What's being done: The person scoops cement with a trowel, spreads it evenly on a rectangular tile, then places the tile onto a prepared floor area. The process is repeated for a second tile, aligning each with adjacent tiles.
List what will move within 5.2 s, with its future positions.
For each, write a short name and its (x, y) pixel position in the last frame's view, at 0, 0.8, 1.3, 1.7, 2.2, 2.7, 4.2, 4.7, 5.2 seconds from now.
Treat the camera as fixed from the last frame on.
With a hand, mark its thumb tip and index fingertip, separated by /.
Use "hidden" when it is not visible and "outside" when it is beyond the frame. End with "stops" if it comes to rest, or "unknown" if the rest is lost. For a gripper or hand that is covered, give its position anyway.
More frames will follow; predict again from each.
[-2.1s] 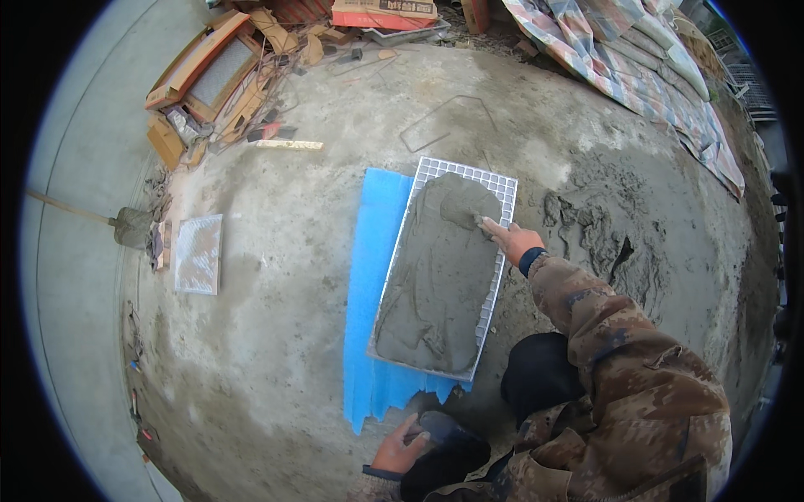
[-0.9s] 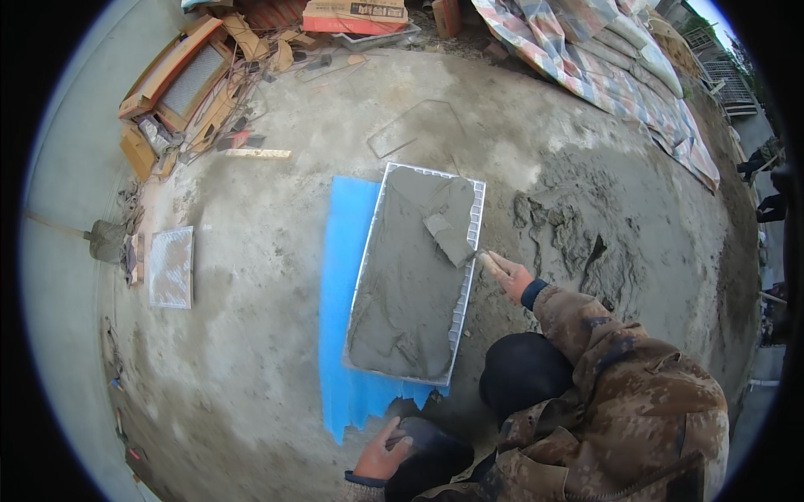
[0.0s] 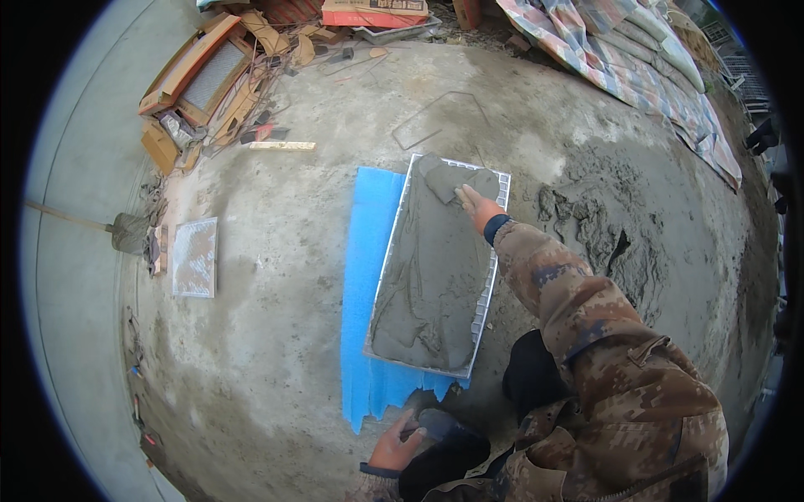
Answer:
trowel with wooden handle: (452, 191) (443, 194) (454, 171) (521, 187) (510, 200) (525, 240) (528, 233) (535, 208) (523, 189)
right hand: (467, 204)/(466, 186) (453, 205)/(454, 191) (464, 169)/(465, 171) (529, 190)/(529, 187) (524, 218)/(520, 200) (552, 259)/(542, 241) (554, 255)/(543, 236) (550, 227)/(552, 211) (531, 189)/(533, 185)

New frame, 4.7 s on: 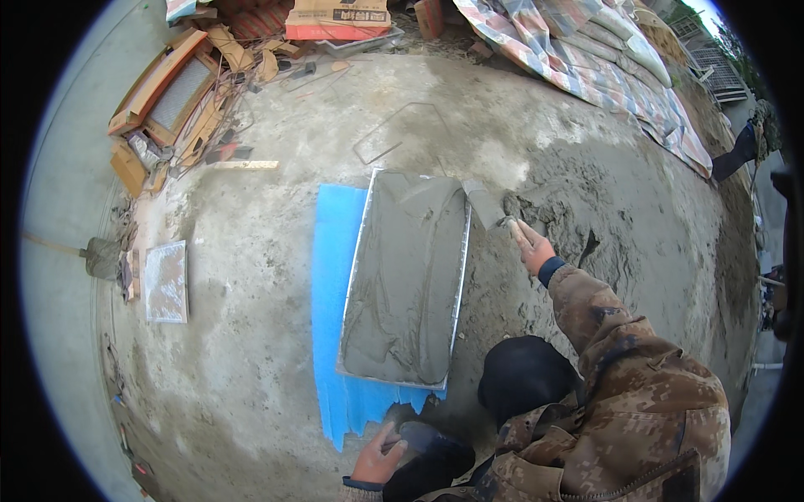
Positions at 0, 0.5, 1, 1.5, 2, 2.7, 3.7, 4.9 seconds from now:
trowel with wooden handle: (499, 216) (496, 196) (505, 215) (524, 275) (539, 298) (533, 294) stops
rectangular light grey tile: (406, 277) (406, 277) (406, 277) (406, 277) (406, 277) (406, 278) (407, 278) (416, 297)
left hand: (405, 446)/(389, 426) (404, 444)/(389, 423) (403, 444)/(388, 424) (405, 444)/(391, 424) (387, 428)/(375, 412) (334, 370)/(333, 370) (337, 368)/(337, 365) (339, 384)/(346, 379)
right hand: (515, 233)/(517, 217) (494, 197)/(497, 193) (522, 225)/(525, 221) (555, 286)/(554, 293) (548, 310)/(555, 309) (470, 274)/(474, 271) (461, 275)/(463, 278) (481, 289)/(473, 300)

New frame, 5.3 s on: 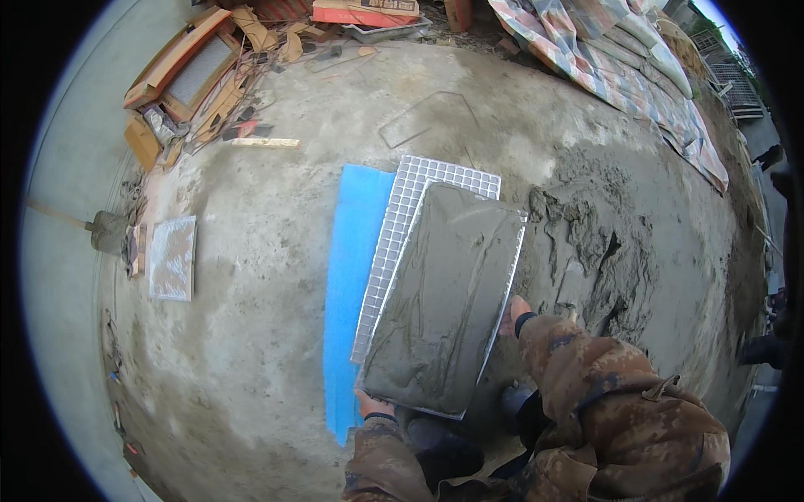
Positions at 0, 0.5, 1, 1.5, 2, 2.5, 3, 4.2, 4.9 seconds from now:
rectangular light grey tile: (445, 300) (448, 302) (446, 304) (429, 296) (430, 299) (430, 305) (421, 386) hidden hidden
left hand: (352, 389)/(371, 383) (353, 387)/(372, 383) (357, 387)/(372, 378) (361, 382)/(372, 374) (359, 386)/(371, 377) (350, 387)/(361, 376) (319, 460)/(322, 440) unknown
right hand: (509, 300)/(496, 312) (519, 275)/(502, 280) (514, 251)/(501, 265) (491, 199)/(487, 183) (482, 161)/(480, 141) (490, 168)/(487, 152) (540, 180)/(526, 172) unknown

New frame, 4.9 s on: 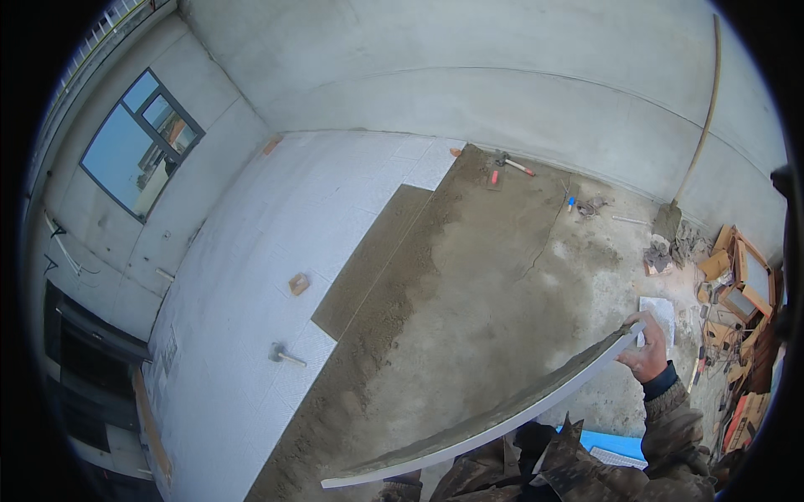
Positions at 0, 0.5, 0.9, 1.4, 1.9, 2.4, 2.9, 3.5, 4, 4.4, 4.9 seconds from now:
rectangular light grey tile: (502, 420) (417, 346) (379, 285) (353, 257) (337, 261) (348, 274) (348, 287) (350, 293) (352, 295) (355, 295) (349, 293)
left hand: (385, 446)/(400, 438) (364, 422)/(376, 414) (352, 390)/(364, 382) (349, 362)/(362, 356) (336, 347)/(347, 342) (344, 343)/(353, 337) (344, 349)/(353, 344) (345, 355)/(353, 349) (343, 355)/(352, 351) (343, 358)/(351, 354) (343, 340)/(344, 343)
right hand: (612, 356)/(629, 328) (470, 241)/(484, 213) (402, 186)/(416, 175) (376, 158)/(379, 169) (362, 170)/(369, 177) (367, 201)/(378, 206) (362, 225)/(373, 230) (363, 234)/(374, 237) (367, 238)/(378, 241) (367, 242)/(375, 246) (369, 246)/(375, 245)

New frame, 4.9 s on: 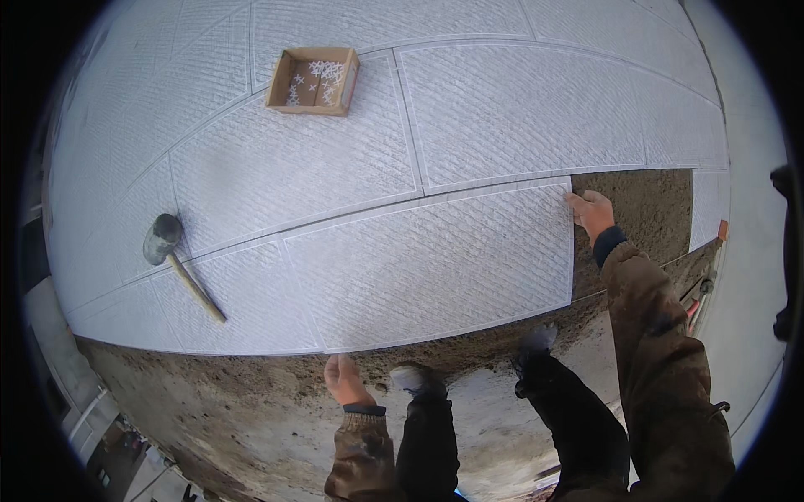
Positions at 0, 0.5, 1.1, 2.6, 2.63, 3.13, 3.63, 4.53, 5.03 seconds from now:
left hand: (340, 354)/(338, 354) (384, 300)/(338, 279) (397, 406)/(382, 396) outside outside outside outside outside outside
right hand: (569, 194)/(573, 202) (570, 204)/(586, 195) (616, 358)/(621, 350) (621, 367)/(628, 361) (615, 371)/(622, 367) (487, 499)/(496, 488) outside outside outside

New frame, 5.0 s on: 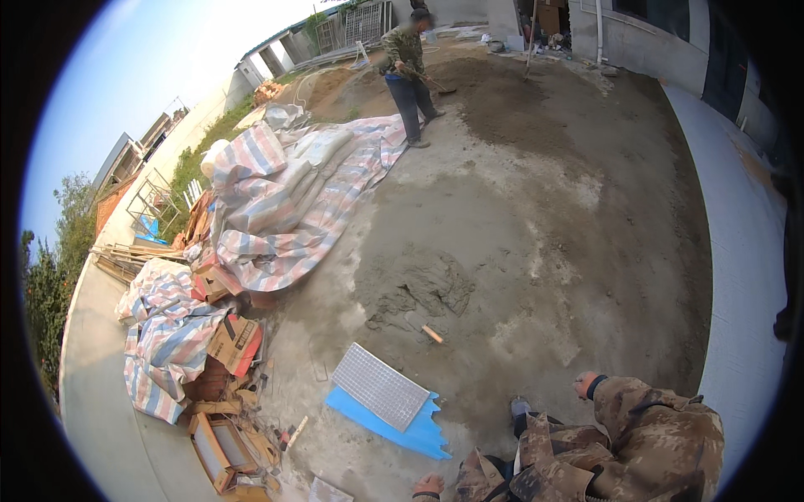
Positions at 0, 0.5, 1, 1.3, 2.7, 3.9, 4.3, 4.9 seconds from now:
trowel with wooden handle: (423, 328) (423, 328) (423, 328) (423, 328) (415, 312) (400, 304) (389, 343) (383, 379)
left hand: (437, 474)/(435, 477) (428, 480)/(432, 478) (418, 448)/(422, 448) (427, 426)/(428, 429) (398, 400)/(374, 402) (398, 395)/(375, 400) (405, 408)/(382, 410) (409, 411)/(384, 413)
right hand: (573, 387)/(576, 391) (519, 344)/(523, 347) (474, 331)/(480, 333) (453, 322)/(459, 323) (424, 319)/(429, 321) (410, 312)/(414, 312) (404, 346)/(405, 344) (406, 376)/(398, 374)

